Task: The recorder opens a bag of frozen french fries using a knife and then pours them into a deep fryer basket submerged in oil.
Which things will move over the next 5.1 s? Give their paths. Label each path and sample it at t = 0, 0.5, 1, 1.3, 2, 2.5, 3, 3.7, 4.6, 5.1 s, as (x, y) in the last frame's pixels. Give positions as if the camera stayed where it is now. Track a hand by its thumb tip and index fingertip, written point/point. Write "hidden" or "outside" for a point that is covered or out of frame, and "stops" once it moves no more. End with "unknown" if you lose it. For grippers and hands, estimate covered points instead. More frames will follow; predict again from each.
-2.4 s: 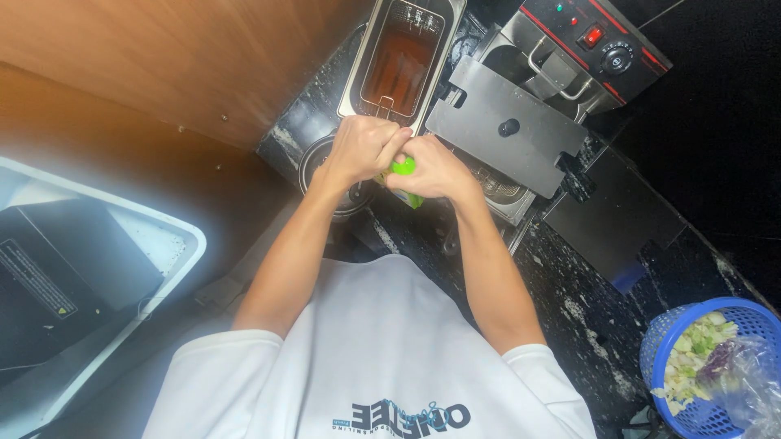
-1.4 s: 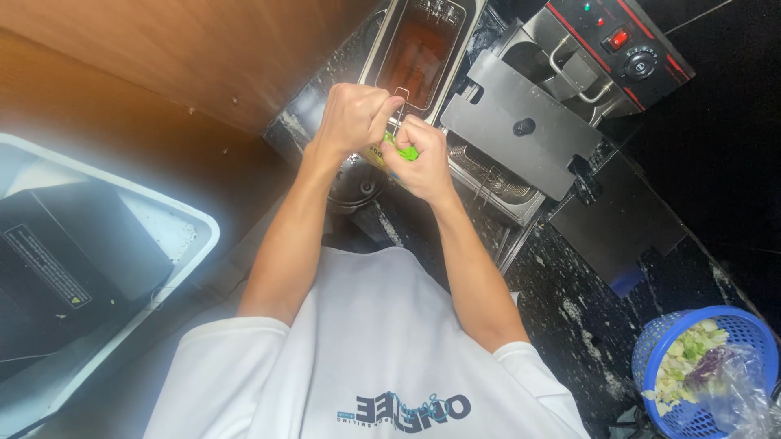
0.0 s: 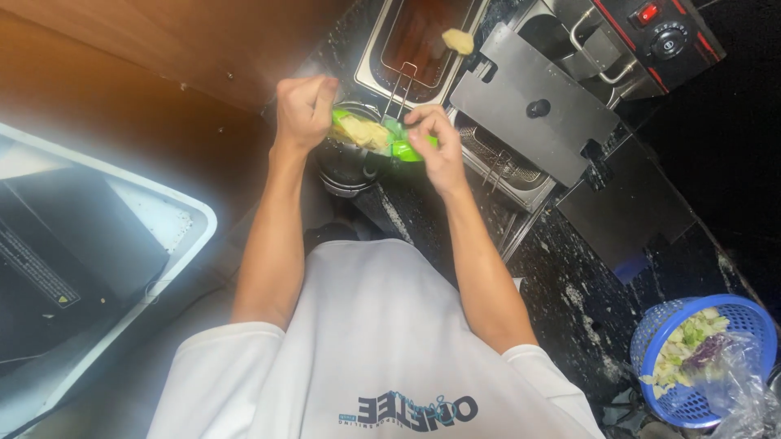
green french fries bag: (376, 137) (384, 163) (387, 183) (376, 179) (382, 134) (391, 73) (396, 57) (406, 57) (410, 28) (423, 7)
bunch of thick yellow fries: (364, 132) (371, 154) (374, 162) (376, 157) (387, 137) (389, 90) (389, 80) (399, 78) (410, 48) (412, 57)
left hand: (335, 78)/(321, 100) (351, 114)/(338, 132) (344, 128)/(337, 146) (352, 113)/(339, 136) (360, 132)/(367, 111) (379, 74)/(375, 60) (387, 52)/(366, 39) (393, 40)/(369, 41) (409, 23)/(383, 3) (429, 28)/(405, 3)
right hand: (409, 134)/(420, 142) (401, 164)/(424, 166) (403, 202)/(426, 172) (387, 193)/(410, 173) (409, 162)/(429, 154) (422, 93)/(441, 86) (424, 79)/(445, 74) (424, 77)/(447, 59) (421, 68)/(424, 67) (430, 57)/(430, 61)

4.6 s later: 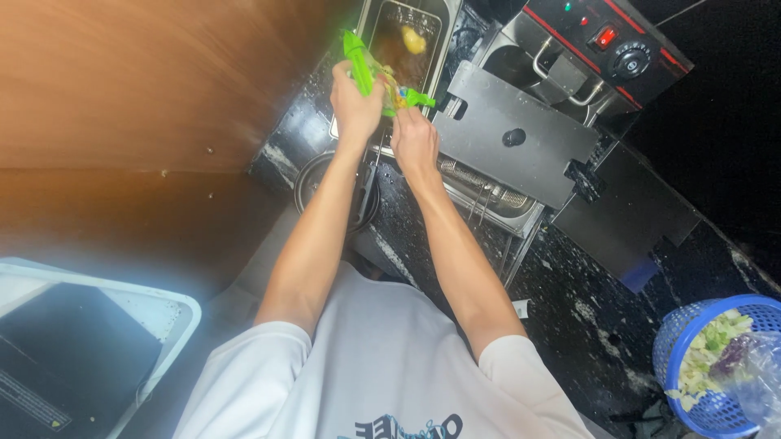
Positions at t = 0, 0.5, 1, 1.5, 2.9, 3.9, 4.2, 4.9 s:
green french fries bag: (381, 83) (390, 64) (390, 88) (402, 58) (414, 76) (494, 245) (566, 279) (589, 281)
bunch of thick yellow fries: (388, 90) (392, 98) (395, 106) (397, 72) (381, 72) stops
left hand: (379, 79)/(352, 64) (398, 81)/(372, 62) (384, 62)/(372, 85) (400, 69)/(390, 77) (377, 122)/(374, 135) (459, 302)/(455, 286) (512, 318)/(514, 309) (554, 299)/(549, 294)
right hand: (396, 118)/(399, 117) (403, 107)/(403, 111) (396, 124)/(398, 125) (401, 120)/(406, 125) (418, 132)/(421, 139) (467, 275)/(463, 269) (521, 303)/(517, 289) (576, 306)/(569, 305)

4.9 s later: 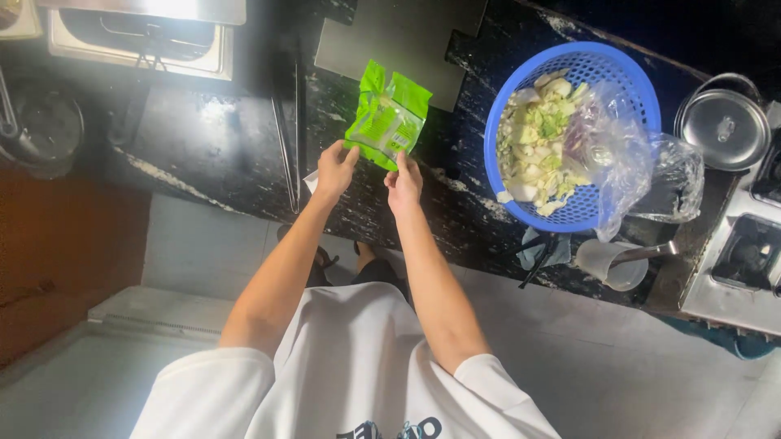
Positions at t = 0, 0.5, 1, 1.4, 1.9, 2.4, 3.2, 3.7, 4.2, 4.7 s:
long metal tongs: (288, 134) (296, 117) (321, 146) (242, 107) (11, 71) outside outside outside outside outside
left hand: (357, 148)/(356, 147) (317, 177)/(288, 168) (322, 191)/(321, 183) (238, 192)/(252, 175) (95, 132)/(122, 125) outside/(10, 23) (11, 33)/(32, 40) (47, 79)/(34, 74) (7, 54)/outside outside
right hand: (401, 152)/(399, 156) (365, 169)/(363, 166) (328, 193)/(327, 194) (233, 193)/(261, 166) (94, 167)/(93, 131) outside outside outside outside outside

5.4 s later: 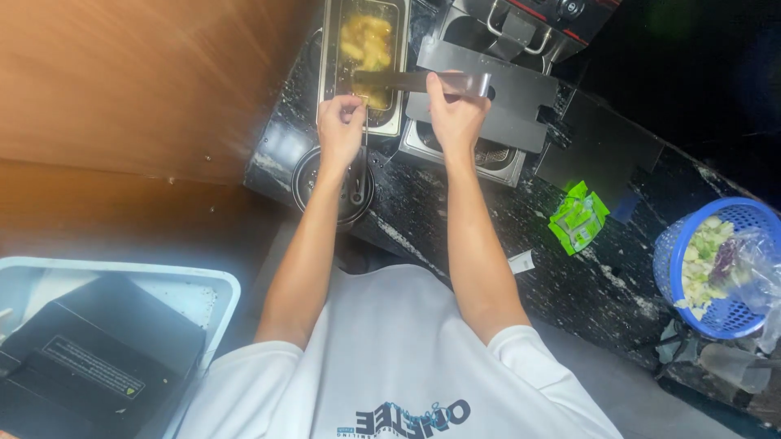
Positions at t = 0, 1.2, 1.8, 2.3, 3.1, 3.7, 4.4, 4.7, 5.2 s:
long metal tongs: (421, 82) (411, 86) (411, 96) (409, 90) (419, 105) (418, 124) (407, 131) (409, 121) (415, 140)
left hand: (361, 110)/(358, 104) (348, 124)/(346, 120) (369, 130)/(366, 126) (372, 133)/(370, 129) (372, 148)/(369, 145) (362, 180)/(342, 171) (353, 184)/(347, 175) (358, 171)/(353, 165) (369, 166)/(363, 160)
right hand: (430, 78)/(437, 78) (414, 97)/(422, 82) (406, 100)/(415, 83) (408, 94)/(417, 78) (423, 117)/(430, 100) (418, 134)/(427, 120) (401, 137)/(412, 124) (403, 127)/(412, 113) (404, 143)/(412, 125)

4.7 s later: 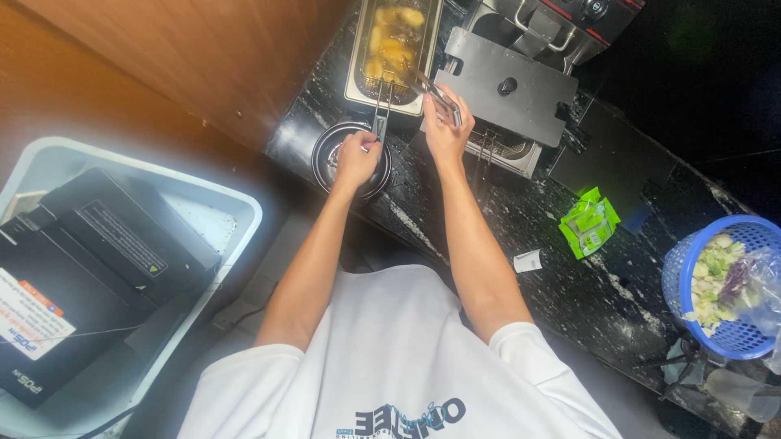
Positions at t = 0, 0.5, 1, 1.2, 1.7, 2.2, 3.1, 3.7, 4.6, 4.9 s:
long metal tongs: (433, 93) (437, 111) (433, 103) (427, 107) (443, 134) (565, 193) outside outside outside outside
left hand: (378, 144)/(372, 139) (389, 138)/(384, 133) (389, 141)/(386, 136) (386, 142)/(383, 137) (408, 155)/(407, 151) (560, 225)/(560, 217) outside outside outside outside
right hand: (426, 98)/(437, 85) (426, 113)/(436, 97) (427, 111)/(440, 96) (416, 107)/(429, 89) (434, 141)/(446, 125) (587, 253)/(582, 237) outside outside outside outside

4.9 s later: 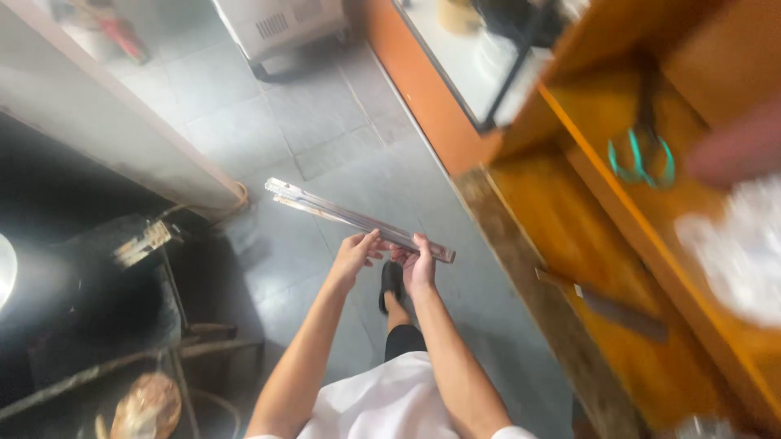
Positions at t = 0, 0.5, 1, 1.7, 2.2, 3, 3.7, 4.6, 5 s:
long metal tongs: (360, 221) (304, 52) outside outside outside outside outside outside outside
left hand: (375, 228)/(380, 237) (305, 82)/(316, 91) outside outside outside outside outside outside outside
right hand: (418, 233)/(406, 236) (352, 68)/(345, 72) outside outside outside outside outside outside outside

